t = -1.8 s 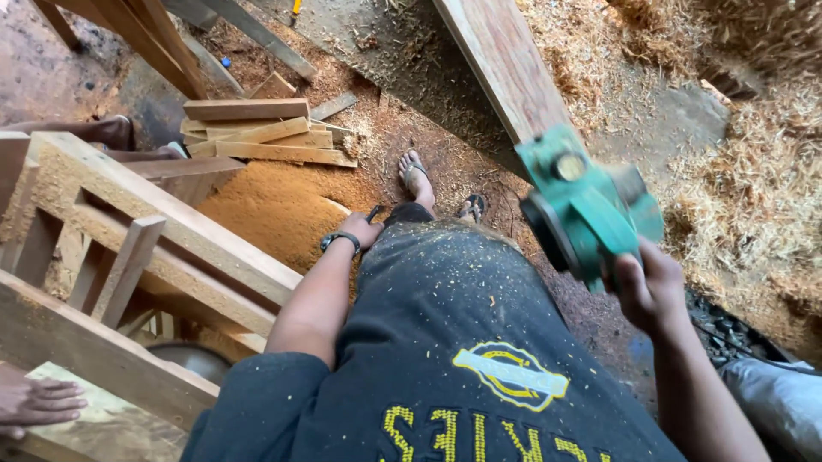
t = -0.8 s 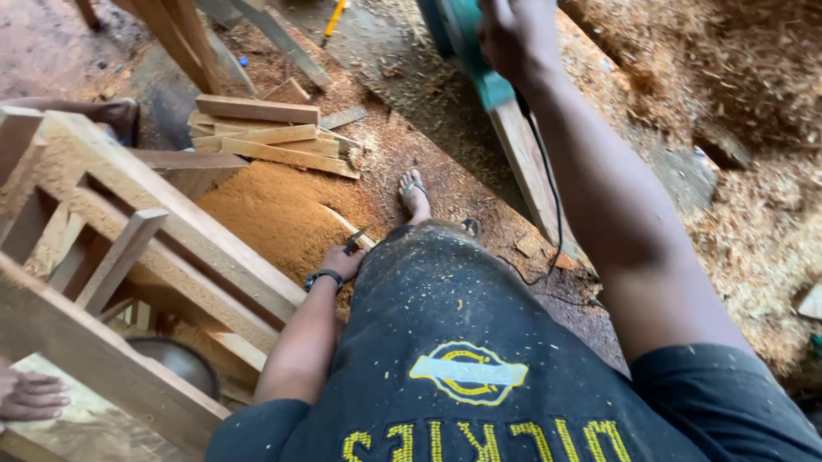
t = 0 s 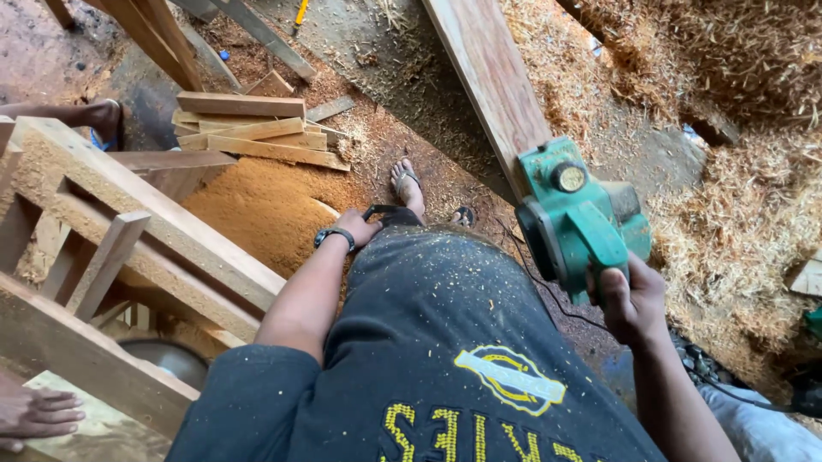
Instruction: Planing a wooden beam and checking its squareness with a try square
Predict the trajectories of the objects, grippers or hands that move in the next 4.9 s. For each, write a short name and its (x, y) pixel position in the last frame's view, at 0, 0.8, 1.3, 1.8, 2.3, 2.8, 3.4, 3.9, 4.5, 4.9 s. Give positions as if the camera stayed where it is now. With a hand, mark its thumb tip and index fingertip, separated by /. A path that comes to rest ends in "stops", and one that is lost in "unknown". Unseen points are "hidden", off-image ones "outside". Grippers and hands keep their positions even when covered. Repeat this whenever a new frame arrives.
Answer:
green electric planer: (582, 221) (458, 23) (577, 200) (582, 230) (518, 103) (481, 57) (547, 201) (553, 219) (443, 6) outside
try square: (375, 210) (352, 236) (378, 221) (381, 213) (359, 228) (360, 242) (377, 235) (367, 221) (313, 202) (288, 179)
left hand: (384, 224)/(365, 225) (356, 249)/(344, 264) (387, 237)/(368, 240) (392, 228)/(377, 232) (369, 242)/(356, 249) (367, 257)/(360, 265) (387, 247)/(373, 248) (379, 232)/(369, 237) (331, 213)/(324, 218) (306, 199)/(300, 203)
right hand: (608, 269)/(595, 284) (484, 4)/(486, 22) (605, 245)/(589, 264) (609, 280)/(591, 285) (548, 117)/(533, 154) (499, 18)/(496, 45) (574, 238)/(559, 252) (582, 268)/(568, 273) outside/(469, 47) outside

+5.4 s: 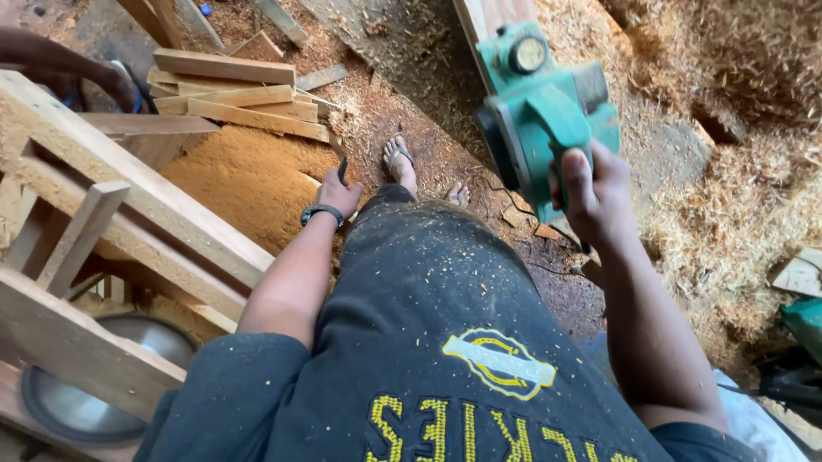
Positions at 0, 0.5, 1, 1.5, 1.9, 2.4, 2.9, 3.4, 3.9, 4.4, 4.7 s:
green electric planer: (546, 118) (585, 195) (542, 14) (580, 22) (709, 162) (697, 177) stops
wooden beam: (491, 23) (491, 23) (491, 23) (491, 23) (491, 23) (491, 23) (535, 79) (538, 51) outside outside (536, 33)
try square: (340, 160) (338, 177) (346, 192) (327, 218) (300, 183) (172, 109) (335, 9) outside outside outside outside
left hand: (360, 183)/(346, 183) (363, 201)/(344, 200) (359, 210)/(352, 221) (343, 231)/(338, 235) (321, 200)/(320, 195) (238, 159)/(232, 152) (341, 76)/(337, 74) outside outside outside outside
right hand: (572, 149)/(554, 176) (614, 245)/(590, 252) outside/(567, 54) (621, 41)/(626, 22) (725, 175)/(730, 183) (710, 203)/(770, 200) (544, 212)/(597, 196) (495, 205)/(601, 113) (499, 190)/(605, 93) (493, 185)/(604, 84) (492, 188)/(602, 85)

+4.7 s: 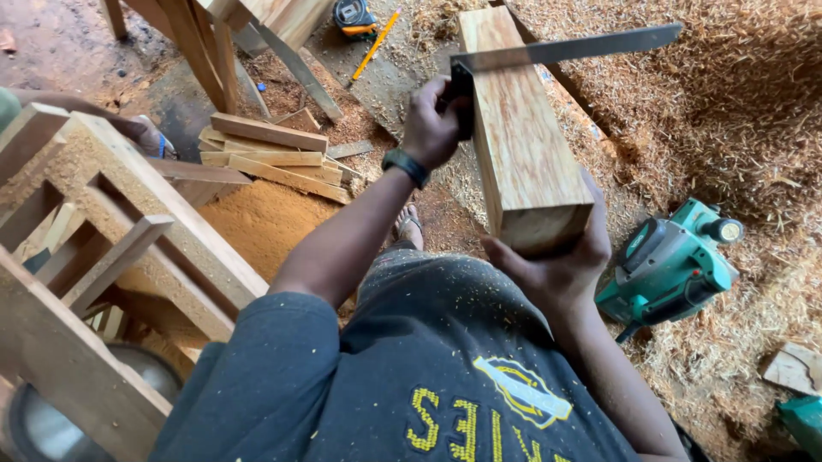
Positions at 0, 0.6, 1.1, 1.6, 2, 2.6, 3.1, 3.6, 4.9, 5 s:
green electric planer: (670, 267) (670, 267) (670, 267) (670, 267) (670, 267) (670, 267) (670, 267) (682, 326) (547, 219) (538, 197)
wooden beam: (521, 128) (535, 193) (539, 201) (530, 210) (542, 194) (556, 220) (520, 159) stops
try square: (539, 54) (610, 182) (444, 169) (418, 186) (432, 171) (304, 178) (358, 266) (378, 268) (355, 270) (354, 268)
left hand: (470, 91)/(468, 93) (480, 218)/(490, 219) (444, 223)/(437, 230) (440, 231)/(434, 229) (448, 222)/(439, 226) (301, 241)/(291, 244) (363, 282)/(359, 291) (377, 284)/(372, 289) (361, 285)/(353, 290) (360, 284)/(352, 290)
right hand: (489, 239)/(575, 171) (484, 251)/(565, 195) (497, 251)/(562, 207) (500, 250)/(567, 210) (495, 242)/(569, 208) (543, 301)/(596, 273) (735, 307)/(729, 297) (740, 384)/(695, 366) (567, 246)/(551, 257) (554, 212)/(543, 227)

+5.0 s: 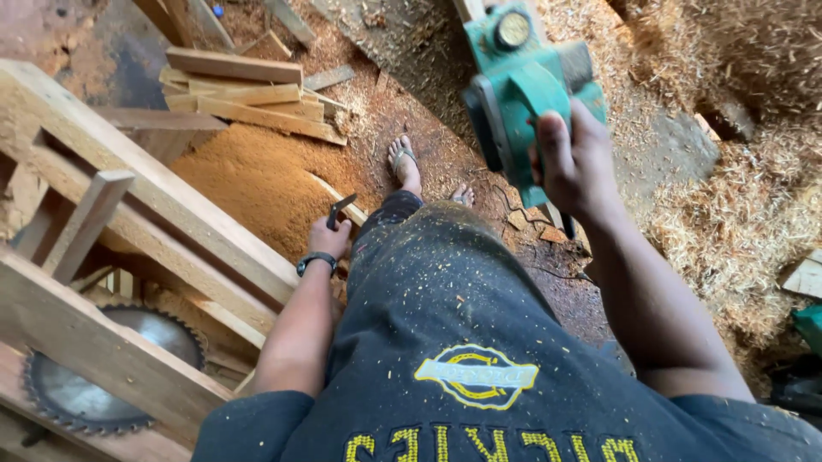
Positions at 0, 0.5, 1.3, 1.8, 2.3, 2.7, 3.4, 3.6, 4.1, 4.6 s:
green electric planer: (533, 100) (586, 138) (610, 248) (588, 218) (563, 152) (532, 63) (688, 181) (659, 253) (613, 234) (591, 189)
try square: (340, 205) (341, 208) (378, 188) (349, 204) (348, 184) (338, 187) (354, 190) (375, 180) (378, 177) (350, 194)
left hand: (349, 222)/(342, 229) (348, 223)/(342, 235) (383, 203)/(371, 213) (359, 217)/(348, 227) (356, 201)/(349, 207) (346, 204)/(341, 211) (357, 206)/(351, 214) (380, 193)/(367, 204) (383, 192)/(371, 201) (357, 209)/(351, 218)
right hand: (547, 113)/(535, 135) (616, 152)/(600, 177) (630, 300)/(615, 305) (614, 271)/(597, 275) (579, 191)/(565, 211) (539, 76)/(527, 114) (729, 230)/(684, 247) (692, 314)/(663, 314) (635, 288)/(623, 292) (619, 237)/(602, 246)

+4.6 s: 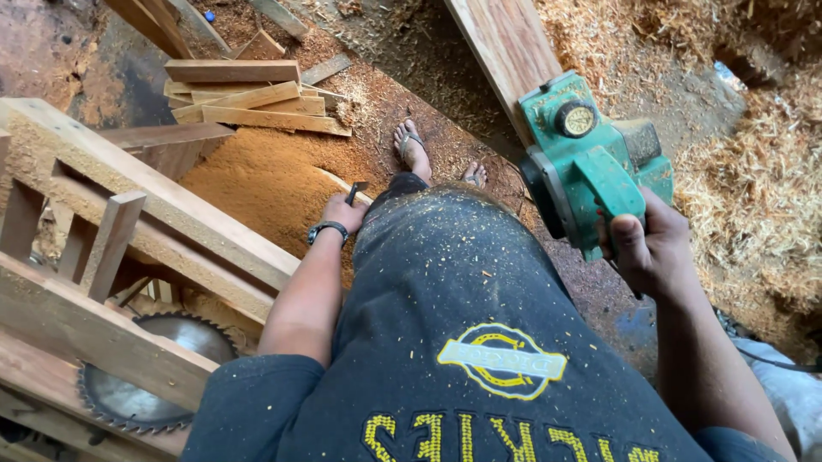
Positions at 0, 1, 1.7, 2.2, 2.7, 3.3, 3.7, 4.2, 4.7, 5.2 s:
green electric planer: (595, 167) outside outside (740, 114) (724, 135) stops
wooden beam: (503, 51) (503, 51) (503, 51) (503, 51) (503, 51) (501, 46) (423, 11) (427, 18) (432, 48) (449, 58)
try square: (356, 190) (336, 175) (324, 173) (253, 164) (177, 52) outside outside outside outside (525, 62)
left hand: (364, 204)/(359, 214) (348, 188)/(340, 201) (326, 195)/(331, 200) (280, 194)/(282, 188) (238, 109)/(232, 119) outside outside outside outside (386, 141)/(391, 129)
right hand: (626, 218)/(612, 226) outside outside (750, 124)/(756, 138) (572, 217)/(651, 162) (505, 215)/(587, 191) (379, 196)/(508, 102) (375, 198)/(493, 115) (373, 210)/(479, 118) (387, 214)/(488, 126)

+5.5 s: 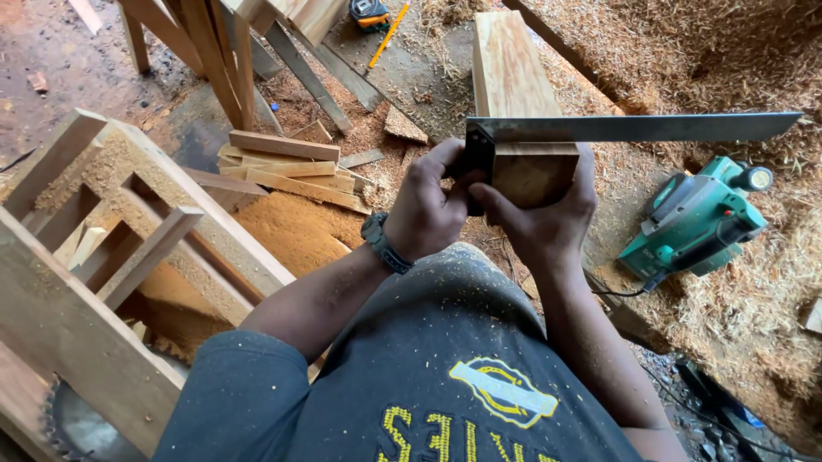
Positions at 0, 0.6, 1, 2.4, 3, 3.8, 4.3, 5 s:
wooden beam: (520, 103) (564, 115) (525, 120) (515, 119) stops
try square: (604, 128) (451, 47) (384, 151) (429, 101) (608, 121) (584, 83) stops
handheld circular saw: outside outside outside outside (554, 426) outside outside outside
left hand: (477, 180)/(481, 169) (445, 120)/(440, 116) (428, 134)/(405, 169) (487, 110)/(459, 132) (521, 158)/(531, 154) (480, 116)/(527, 109) (482, 117)/(506, 106) (480, 107)/(510, 92)
right hand: (475, 191)/(547, 145) (509, 174)/(611, 131) (541, 229)/(621, 175) outside (526, 423)/(530, 433) outside outside/(351, 461) outside

